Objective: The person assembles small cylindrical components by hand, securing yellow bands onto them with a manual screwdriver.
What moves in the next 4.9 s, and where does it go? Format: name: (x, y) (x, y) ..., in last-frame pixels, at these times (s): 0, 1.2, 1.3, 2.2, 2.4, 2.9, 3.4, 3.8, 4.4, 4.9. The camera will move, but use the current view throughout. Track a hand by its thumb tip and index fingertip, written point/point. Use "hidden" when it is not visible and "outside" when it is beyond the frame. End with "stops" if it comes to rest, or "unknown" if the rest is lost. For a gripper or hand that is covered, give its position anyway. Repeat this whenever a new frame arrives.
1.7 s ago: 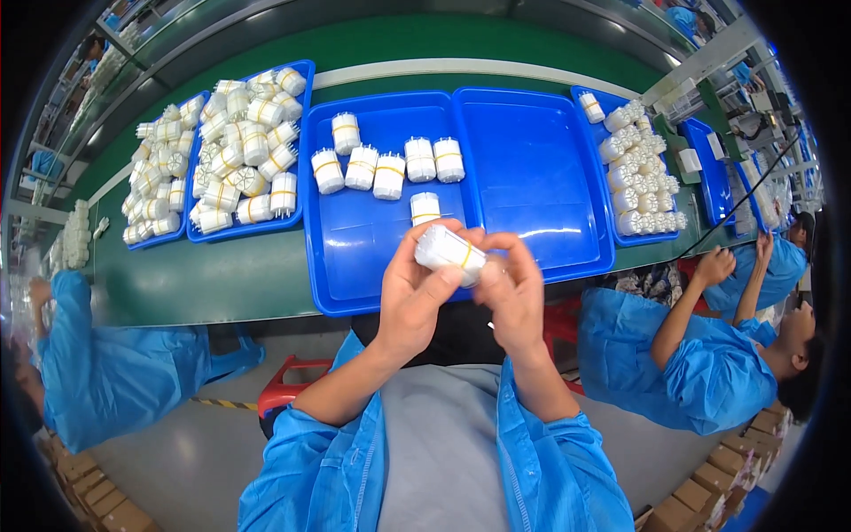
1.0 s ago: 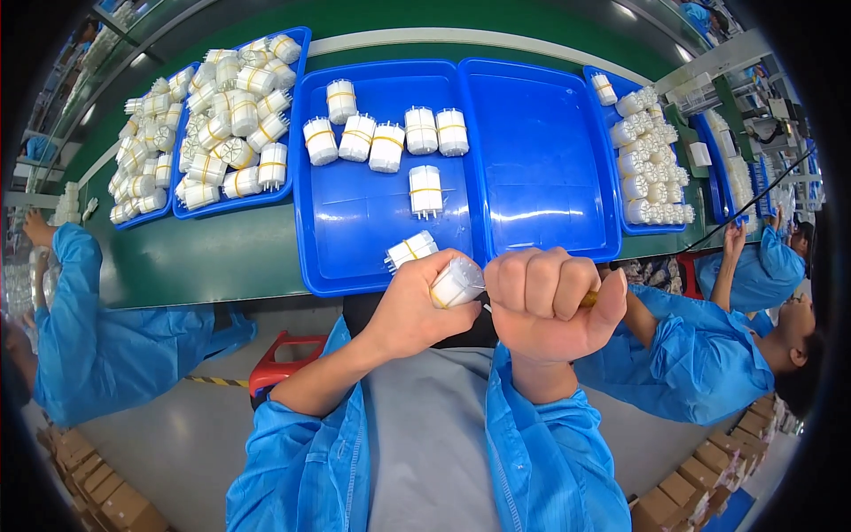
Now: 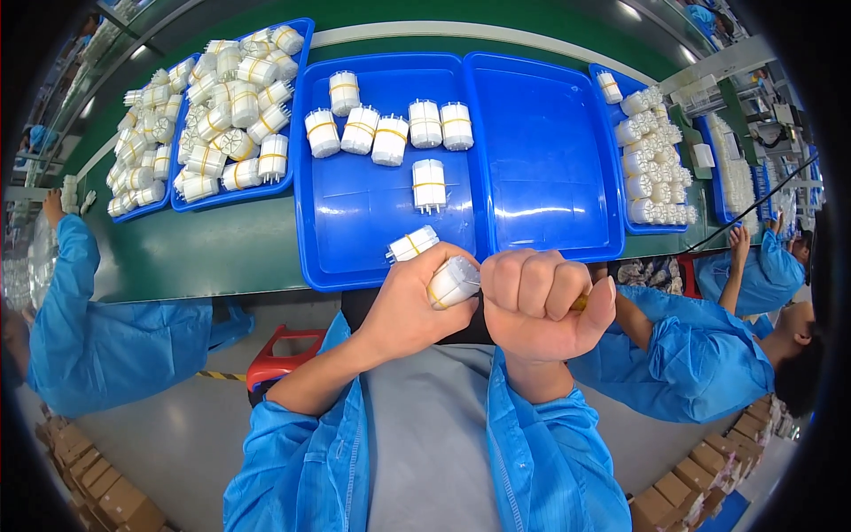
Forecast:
white component bundle with yellow band: (453, 283) (448, 283) (448, 279) (443, 278) (437, 270) (440, 279) (440, 270) (427, 276) (425, 290) (420, 284)
yellow-handled screwdriver: (578, 302) (560, 297) (556, 284) (556, 291) (557, 294) (560, 301) (559, 273) (568, 279) (482, 283) (507, 264)
left hand: (474, 303)/(473, 272) (464, 301)/(463, 265) (460, 295)/(458, 260) (460, 294)/(458, 265) (464, 289)/(454, 253) (460, 295)/(455, 264) (463, 286)/(451, 248) (454, 293)/(437, 252) (445, 303)/(445, 267) (450, 307)/(437, 265)
right hand: (620, 280)/(556, 315) (592, 273)/(540, 307) (581, 253)/(537, 296) (583, 266)/(538, 304) (601, 254)/(556, 295) (592, 278)/(541, 310) (581, 235)/(547, 282) (596, 252)/(555, 290) (437, 285)/(457, 279) (475, 265)/(474, 272)

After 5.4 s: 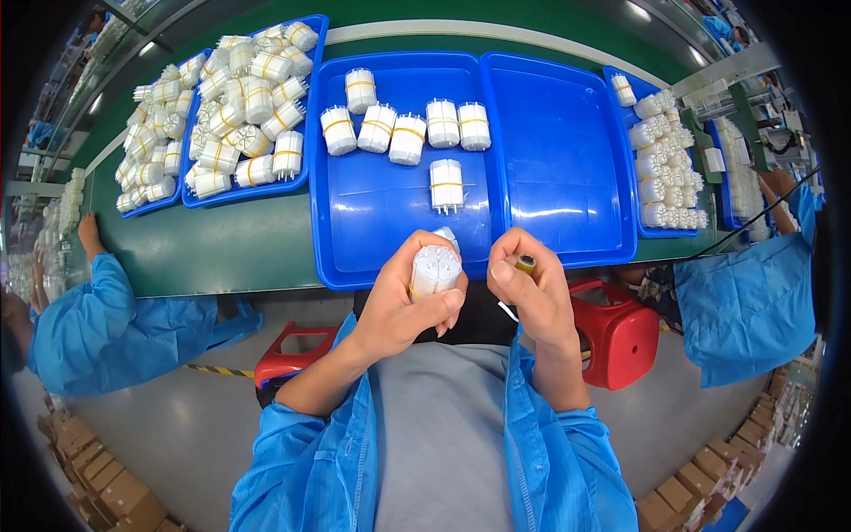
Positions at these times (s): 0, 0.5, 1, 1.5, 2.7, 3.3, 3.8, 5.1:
white component bundle with yellow band: (435, 273) (413, 240) (412, 79) (413, 60) stops
white component bundle with yellow band: (445, 237) (445, 237) (445, 237) (440, 255) (407, 82) stops
yellow-handled screwdriver: (524, 266) (532, 265) (551, 277) (566, 268) (666, 254) (674, 248) (674, 235) hidden
empty blue plastic tray: (560, 160) (560, 160) (560, 160) (560, 160) (560, 160) (560, 160) (565, 158) (666, 157)
blue tray of upright white bundles: (657, 156) (657, 156) (657, 156) (657, 156) (657, 156) (657, 156) (657, 158) (552, 140)
left hand: (460, 295)/(455, 260) (435, 246)/(422, 213) (417, 105)/(426, 68) (438, 269)/(446, 234) (422, 265)/(423, 244) (423, 276)/(431, 257) (551, 256)/(560, 246) (679, 233)/(686, 217)
right hand: (495, 265)/(496, 271) (510, 264)/(509, 270) (533, 273)/(531, 280) (549, 261)/(548, 271) (659, 240)/(657, 236) (666, 231)/(663, 230) (661, 224)/(660, 230) (543, 229)/(553, 232)

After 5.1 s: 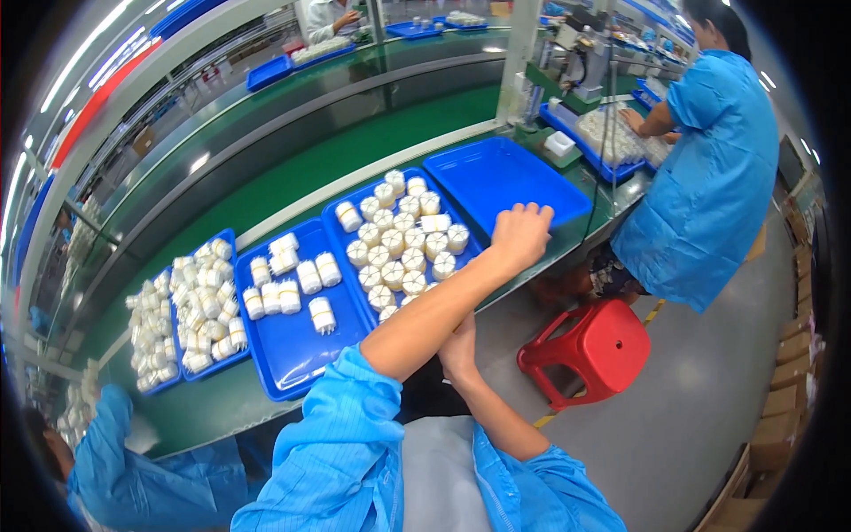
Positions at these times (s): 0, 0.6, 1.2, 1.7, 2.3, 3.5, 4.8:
white component bundle with yellow band: (348, 215) (360, 216) (317, 278) (351, 356) (363, 368) (358, 371) (360, 377)
yellow-handled screwdriver: hidden (463, 324) (500, 333) (453, 340) (417, 331) hidden (428, 338)
left hand: (547, 235)/(542, 219) (351, 215)/(372, 200) (325, 284)/(331, 269) (371, 370)/(376, 345) (382, 383)/(385, 366) (357, 365)/(374, 345) (351, 367)/(376, 351)
right hand: (431, 311)/(445, 308) (441, 315)/(455, 314) (483, 321)/(481, 342) (468, 316)/(445, 359) (421, 303)/(419, 350) unknown

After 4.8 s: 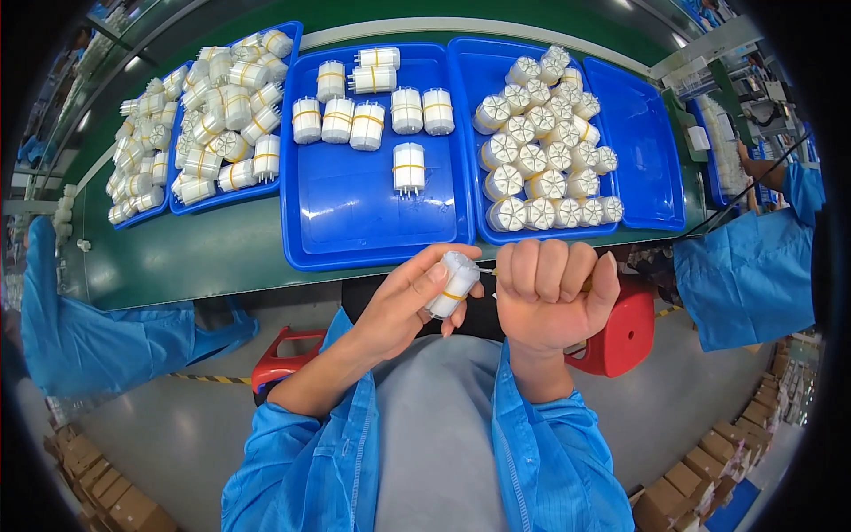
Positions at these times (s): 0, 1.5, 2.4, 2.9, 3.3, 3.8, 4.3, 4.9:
white component bundle with yellow band: (452, 283) (451, 284) (442, 294) (431, 294) (423, 301) (424, 299) (418, 299) (402, 247)
yellow-handled screwdriver: (586, 283) (573, 283) (545, 284) (494, 262) (467, 292) (453, 291) (458, 293) (458, 275)
left hand: (450, 267)/(475, 249) (457, 287)/(477, 254) (455, 324)/(456, 265) (450, 311)/(444, 273) (442, 309)/(436, 281) (437, 307)/(433, 280) (437, 307)/(430, 278) (416, 265)/(407, 225)
right hand: (616, 254)/(570, 299) (597, 252)/(555, 299) (495, 273)/(508, 282) (488, 262)/(479, 266) (456, 301)/(464, 292) (451, 296)/(461, 287) (448, 302)/(455, 295) (455, 280)/(466, 287)

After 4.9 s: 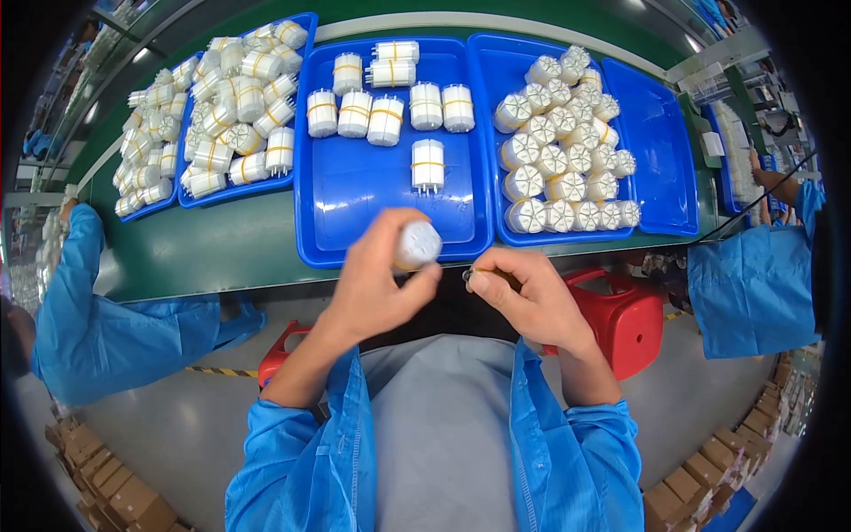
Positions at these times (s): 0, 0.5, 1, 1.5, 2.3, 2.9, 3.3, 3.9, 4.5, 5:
white component bundle with yellow band: (416, 246) (370, 161) stops
white component bundle with yellow band: (527, 217) (527, 217) (502, 255) (458, 268) (473, 286) (462, 282) (448, 278) (457, 293) (457, 291) (450, 287)
yellow-handled screwdriver: (473, 275) (531, 249) (553, 285) (606, 295) (609, 289) (616, 283) (585, 275) (596, 311) (573, 291) (594, 283)
left hand: (431, 265)/(422, 224) (387, 212)/(370, 166) (503, 297)/(497, 224) (473, 272)/(487, 237) (500, 307)/(504, 281) (485, 309)/(484, 265) (472, 297)/(465, 251) (480, 320)/(481, 279) (474, 316)/(475, 282) (475, 317)/(474, 276)
right hand: (471, 281)/(481, 288) (515, 237)/(538, 205) (536, 268)/(519, 241) (638, 268)/(588, 308) (646, 263)/(587, 308) (650, 255)/(599, 298) (624, 248)/(578, 291) (641, 291)/(575, 323) (602, 257)/(559, 310) (620, 247)/(575, 298)

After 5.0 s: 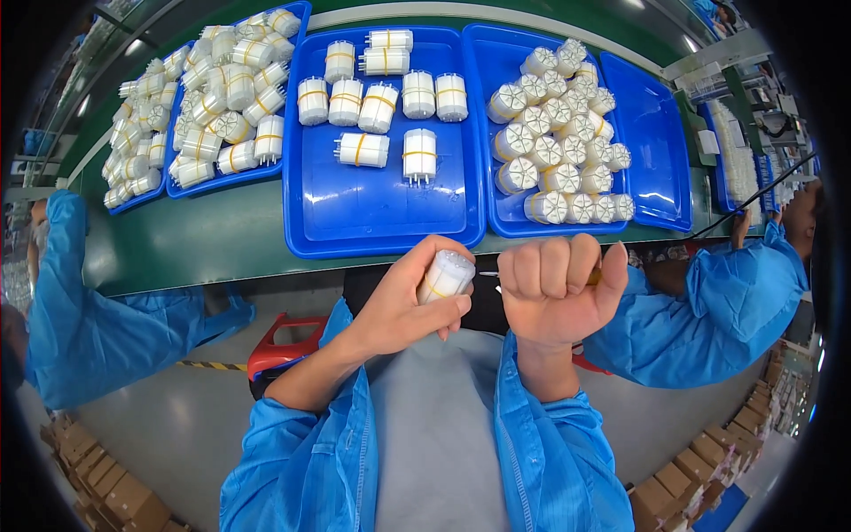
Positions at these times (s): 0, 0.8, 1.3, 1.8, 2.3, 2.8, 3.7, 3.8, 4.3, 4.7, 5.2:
white component bundle with yellow band: (445, 278) (403, 263) (426, 273) (420, 288) (424, 286) (419, 286) (332, 172) (334, 170) (325, 209) stops
white component bundle with yellow band: (547, 207) (547, 207) (547, 207) (547, 207) (547, 207) (547, 207) (547, 207) (551, 207) (513, 255) (389, 281) (335, 272)
yellow-handled screwdriver: (593, 277) (553, 272) (507, 261) (465, 287) (449, 281) (459, 282) (562, 252) (556, 234) (541, 296) (475, 332) (489, 323)
left hand: (471, 309)/(470, 267) (430, 277)/(425, 243) (453, 290)/(448, 257) (439, 295)/(433, 270) (440, 288)/(434, 269) (436, 290)/(430, 269) (339, 194)/(346, 154) (335, 194)/(341, 152) (416, 296)/(428, 244) (374, 261)/(389, 229) (356, 258)/(350, 242)
right hand: (620, 241)/(573, 291) (603, 252)/(519, 276) (506, 266)/(486, 269) (451, 295)/(460, 288) (451, 286)/(458, 284) (446, 291)/(453, 284) (531, 240)/(547, 229) (536, 218)/(566, 198) (511, 268)/(545, 243) (443, 314)/(473, 286) (469, 305)/(482, 293)

